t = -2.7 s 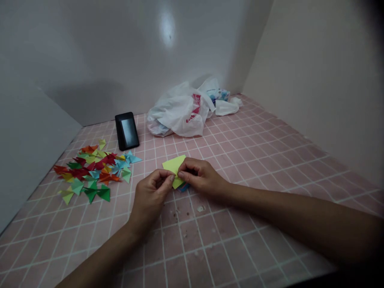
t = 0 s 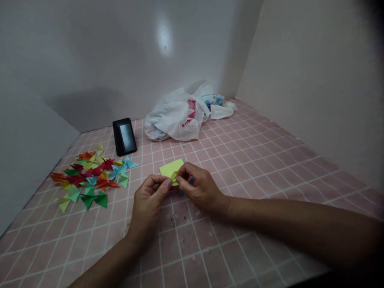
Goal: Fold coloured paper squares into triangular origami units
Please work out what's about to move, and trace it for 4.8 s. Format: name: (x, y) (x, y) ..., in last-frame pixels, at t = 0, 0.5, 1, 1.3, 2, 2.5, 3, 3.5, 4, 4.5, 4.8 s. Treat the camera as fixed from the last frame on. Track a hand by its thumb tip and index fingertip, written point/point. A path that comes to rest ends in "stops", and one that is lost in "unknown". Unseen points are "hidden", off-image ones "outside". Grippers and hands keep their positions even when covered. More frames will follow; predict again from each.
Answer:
right hand: (178, 178)/(181, 182) (178, 176)/(180, 176) (176, 178)/(176, 173) (175, 180)/(178, 182) (176, 181)/(181, 183) (175, 175)/(177, 177) (173, 183)/(177, 184) (172, 181)/(180, 182) (173, 181)/(178, 184) stops

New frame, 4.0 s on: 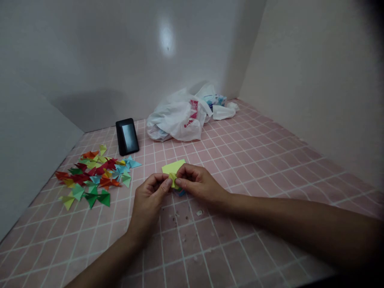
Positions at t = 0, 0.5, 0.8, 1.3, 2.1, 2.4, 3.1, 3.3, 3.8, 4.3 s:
right hand: (175, 181)/(180, 184) (176, 181)/(179, 186) (175, 183)/(179, 187) (175, 183)/(179, 189) (174, 188)/(182, 189) (174, 184)/(182, 185) (172, 186)/(181, 188) (172, 188)/(181, 189) (173, 192)/(180, 192) (173, 180)/(178, 182)

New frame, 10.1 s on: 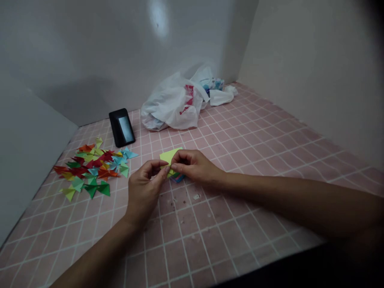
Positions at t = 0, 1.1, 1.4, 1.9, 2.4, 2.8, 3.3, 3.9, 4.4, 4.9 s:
left hand: (169, 166)/(167, 165) (167, 165)/(162, 163) (168, 166)/(164, 164) (167, 166)/(166, 167) (169, 167)/(167, 168) (168, 166)/(168, 171) (170, 167)/(169, 170) (174, 170)/(174, 174) (175, 171)/(175, 173) (178, 173)/(175, 174)

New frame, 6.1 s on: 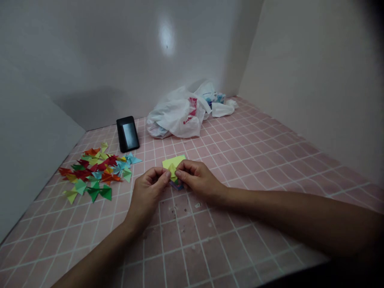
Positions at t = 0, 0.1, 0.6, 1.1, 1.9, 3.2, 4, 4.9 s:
folded yellow origami paper: (173, 172) (173, 172) (173, 173) (173, 174) (178, 179) (173, 171) (170, 168) (169, 169)
left hand: (172, 172)/(171, 177) (172, 172)/(172, 175) (173, 173)/(172, 178) (174, 175)/(172, 178) (180, 179)/(176, 182) (171, 173)/(168, 171) (168, 173)/(161, 167) (172, 175)/(167, 173)
right hand: (174, 173)/(181, 180) (175, 173)/(182, 179) (174, 174)/(181, 178) (174, 175)/(180, 180) (177, 170)/(184, 180) (173, 171)/(179, 172) (172, 172)/(178, 169) (178, 175)/(174, 179)

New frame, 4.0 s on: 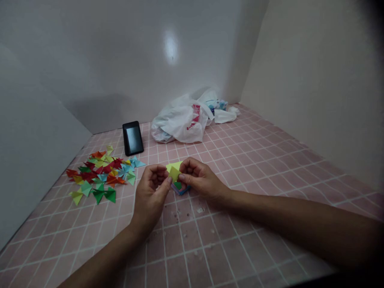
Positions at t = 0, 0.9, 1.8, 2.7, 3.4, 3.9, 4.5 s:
folded yellow origami paper: (174, 173) (174, 174) (177, 182) (176, 182) (179, 185) stops
left hand: (172, 177)/(166, 171) (176, 179)/(172, 178) (175, 177)/(176, 176) (177, 180)/(173, 177) (178, 181)/(174, 179) (174, 181)/(174, 181) (173, 184)/(176, 184)
right hand: (177, 177)/(182, 173) (182, 180)/(178, 183) (179, 178)/(180, 178) (178, 182)/(182, 178) (181, 182)/(181, 177) (183, 180)/(182, 176) (178, 178)/(180, 180)

